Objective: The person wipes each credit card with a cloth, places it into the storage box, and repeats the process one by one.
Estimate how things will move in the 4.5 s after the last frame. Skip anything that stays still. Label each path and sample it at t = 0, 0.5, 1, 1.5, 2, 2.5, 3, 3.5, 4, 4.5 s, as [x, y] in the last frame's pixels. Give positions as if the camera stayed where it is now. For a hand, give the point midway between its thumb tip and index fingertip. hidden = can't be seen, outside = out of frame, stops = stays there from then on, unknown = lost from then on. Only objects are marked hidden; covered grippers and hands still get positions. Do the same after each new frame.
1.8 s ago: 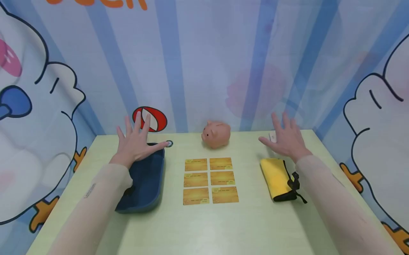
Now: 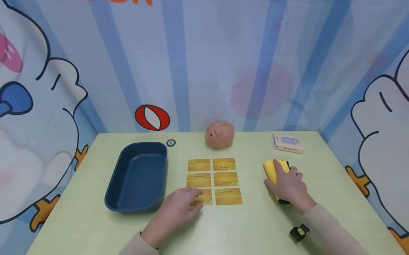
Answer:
yellow cloth with black trim: [279, 179] [279, 180] [278, 180] [276, 178] [275, 178] [275, 177] [273, 170] [256, 161] [225, 166] [221, 168]
gold credit card: [199, 197] [199, 197] [199, 197] [199, 199] [198, 201] [198, 201] [202, 193] [212, 177] [209, 172] hidden
left hand: [202, 194] [196, 190] [196, 191] [196, 192] [195, 196] [196, 194] [199, 187] [208, 171] [214, 163] [213, 159]
right hand: [265, 167] [266, 167] [266, 167] [266, 165] [263, 166] [263, 164] [263, 157] [245, 151] [219, 164] [211, 167]

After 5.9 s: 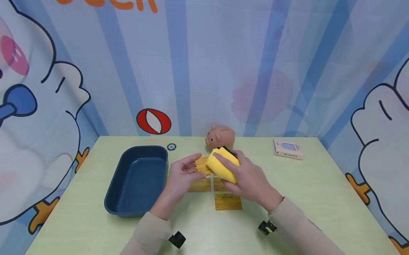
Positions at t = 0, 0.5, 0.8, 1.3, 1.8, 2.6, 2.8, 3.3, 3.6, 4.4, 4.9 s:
yellow cloth with black trim: [224, 166] [229, 164] [234, 163] [240, 162] [239, 162] [234, 161] [232, 161] [218, 166] [215, 167] [217, 165] [223, 163]
gold credit card: [208, 166] [205, 165] [206, 166] [211, 171] [211, 175] [211, 166] [212, 165] hidden hidden [205, 162] [205, 161]
left hand: [203, 160] [200, 159] [199, 161] [203, 168] [204, 169] [206, 165] [205, 162] [208, 162] [208, 161] [205, 157] [200, 155]
right hand: [217, 164] [223, 162] [228, 160] [232, 158] [231, 158] [227, 158] [225, 158] [213, 164] [210, 166] [213, 165] [217, 163]

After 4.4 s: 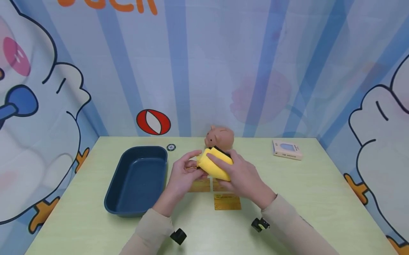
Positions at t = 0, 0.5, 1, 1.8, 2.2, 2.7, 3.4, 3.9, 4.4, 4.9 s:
yellow cloth with black trim: [216, 165] [222, 163] [223, 161] [231, 155] [233, 154] [235, 155] [235, 155] [237, 153] stops
gold credit card: [204, 162] [204, 161] [204, 160] [182, 152] [152, 153] [148, 161] [152, 165] [150, 170] stops
left hand: [204, 158] [199, 155] [197, 155] [176, 148] [149, 148] [147, 155] [149, 159] [148, 156] [190, 154] [205, 171]
right hand: [212, 165] [216, 163] [217, 160] [225, 154] [226, 154] [228, 154] [229, 154] [230, 152] stops

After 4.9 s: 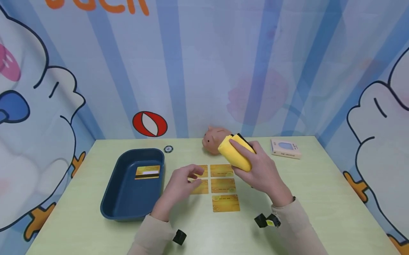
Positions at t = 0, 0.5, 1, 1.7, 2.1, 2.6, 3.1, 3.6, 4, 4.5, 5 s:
yellow cloth with black trim: [237, 152] [238, 153] [237, 153] [236, 155] [236, 155] [236, 156] [234, 157] [227, 161] [214, 171] [208, 172] [211, 169]
gold credit card: [197, 187] [197, 187] [197, 187] [197, 187] [197, 188] [196, 186] [196, 182] [204, 174] hidden hidden hidden
left hand: [203, 172] [196, 177] [196, 180] [196, 182] [196, 183] [196, 180] [196, 171] [199, 167] [205, 167] [204, 164] [200, 160]
right hand: [229, 152] [230, 153] [230, 153] [229, 154] [228, 154] [228, 155] [227, 155] [221, 160] [208, 171] [202, 172] [206, 168]

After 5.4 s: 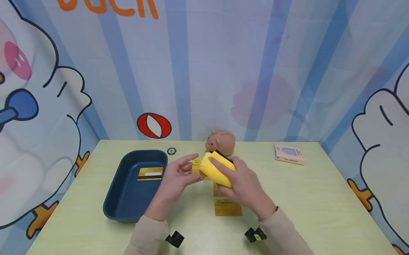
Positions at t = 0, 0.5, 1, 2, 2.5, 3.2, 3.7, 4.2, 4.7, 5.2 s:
yellow cloth with black trim: [218, 169] [223, 167] [236, 160] [235, 160] [235, 160] [228, 164] [216, 173] [213, 172] [216, 171] [226, 165]
left hand: [200, 161] [197, 160] [196, 160] [199, 166] [202, 164] [201, 161] [209, 166] [209, 163] [204, 160] [196, 157]
right hand: [214, 168] [218, 167] [229, 159] [229, 159] [228, 159] [221, 164] [210, 174] [205, 172] [210, 170] [219, 164]

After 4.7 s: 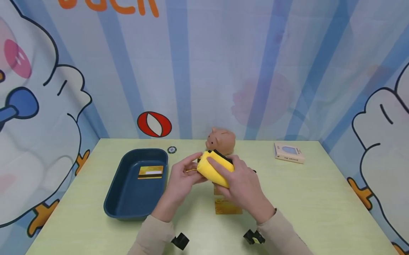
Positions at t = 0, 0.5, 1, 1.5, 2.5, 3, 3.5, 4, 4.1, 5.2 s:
yellow cloth with black trim: [216, 169] [227, 164] [238, 158] stops
gold credit card: hidden [203, 163] [198, 164] [169, 156] [149, 169] [151, 172] stops
left hand: [204, 159] [196, 156] [190, 156] [164, 149] [149, 163] [148, 164] [149, 161] [182, 151] [195, 154] [199, 165]
right hand: [211, 168] [220, 163] [229, 156] stops

